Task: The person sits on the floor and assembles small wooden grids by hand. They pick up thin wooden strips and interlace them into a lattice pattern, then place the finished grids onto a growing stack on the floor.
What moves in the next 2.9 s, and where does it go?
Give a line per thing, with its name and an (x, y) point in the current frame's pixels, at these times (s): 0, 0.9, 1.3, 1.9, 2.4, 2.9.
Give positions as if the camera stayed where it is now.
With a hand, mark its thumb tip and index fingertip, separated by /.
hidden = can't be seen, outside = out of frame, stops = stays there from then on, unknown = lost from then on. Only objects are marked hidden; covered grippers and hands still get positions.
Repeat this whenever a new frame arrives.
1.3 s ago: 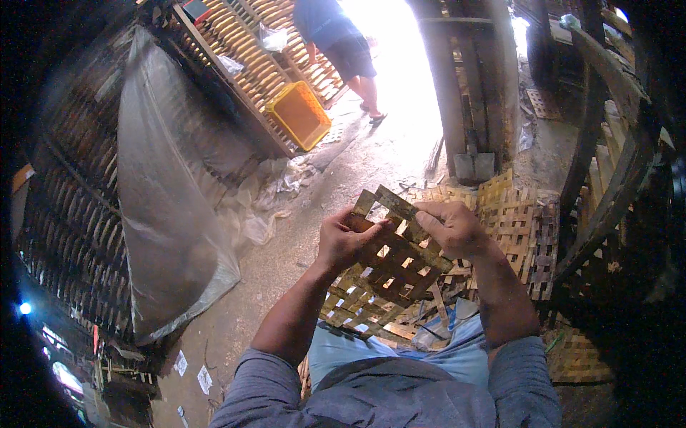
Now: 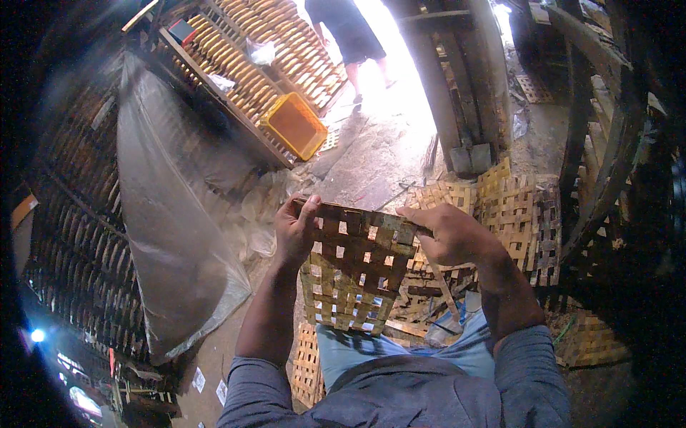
woven bamboo lattice grid: (355, 267) (360, 266) (357, 261) (379, 241) (300, 221) (290, 330)
left hand: (313, 197)/(313, 210) (317, 196)/(319, 200) (329, 195)/(327, 200) (353, 182)/(344, 186) (218, 227)/(225, 228) (275, 372)/(277, 370)
right hand: (425, 237)/(401, 208) (425, 219)/(429, 217) (426, 209)/(430, 207) (454, 209)/(454, 210) (476, 195)/(482, 173) (479, 226)/(484, 213)

